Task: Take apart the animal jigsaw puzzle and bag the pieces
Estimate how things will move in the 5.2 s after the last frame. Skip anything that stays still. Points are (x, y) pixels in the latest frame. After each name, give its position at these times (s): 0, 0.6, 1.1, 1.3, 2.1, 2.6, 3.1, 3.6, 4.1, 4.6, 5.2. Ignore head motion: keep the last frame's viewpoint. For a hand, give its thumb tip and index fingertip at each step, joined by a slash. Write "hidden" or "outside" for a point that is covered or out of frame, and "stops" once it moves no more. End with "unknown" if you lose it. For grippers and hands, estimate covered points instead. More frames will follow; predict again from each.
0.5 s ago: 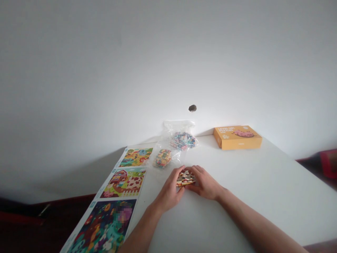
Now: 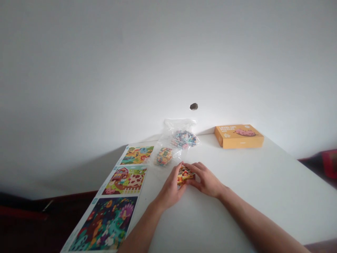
stack of yellow puzzle pieces: (186, 175) (186, 175) (186, 175) (187, 176) (187, 178) (187, 176) (187, 177) (189, 178) (193, 173) (197, 165) (192, 195)
clear plastic bag with yellow-orange puzzle pieces: (166, 157) (166, 157) (166, 157) (166, 157) (166, 157) (166, 157) (166, 157) (166, 157) (167, 159) (167, 161) (176, 163)
left hand: (184, 182)/(183, 163) (185, 182)/(183, 164) (186, 183)/(183, 163) (187, 185)/(182, 162) (185, 187)/(183, 162) (187, 184)/(185, 163) (185, 182)/(188, 169) (184, 181)/(184, 177) (166, 173)/(170, 161) (151, 174)/(156, 158) (171, 167)/(170, 171)
right hand: (188, 182)/(183, 165) (190, 180)/(188, 169) (188, 183)/(184, 163) (188, 186)/(183, 163) (185, 189)/(182, 165) (187, 183)/(184, 169) (189, 184)/(185, 172) (190, 186)/(185, 174) (192, 179)/(194, 172) (196, 169)/(199, 165) (193, 200)/(188, 190)

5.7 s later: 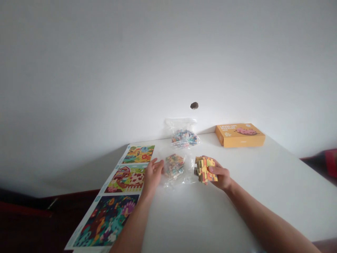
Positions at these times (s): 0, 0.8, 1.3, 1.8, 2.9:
stack of yellow puzzle pieces: (205, 169) (212, 154) (202, 160) (201, 170) (204, 182)
clear plastic bag with yellow-orange puzzle pieces: (176, 169) (180, 175) (186, 193) (186, 198) (188, 211)
left hand: (162, 161)/(158, 159) (168, 173)/(173, 165) (167, 187)/(179, 166) (175, 173)/(176, 172) (190, 191)/(191, 182)
right hand: (207, 169)/(200, 167) (214, 151)/(212, 156) (202, 159)/(201, 158) (199, 173)/(202, 171) (204, 188)/(199, 182)

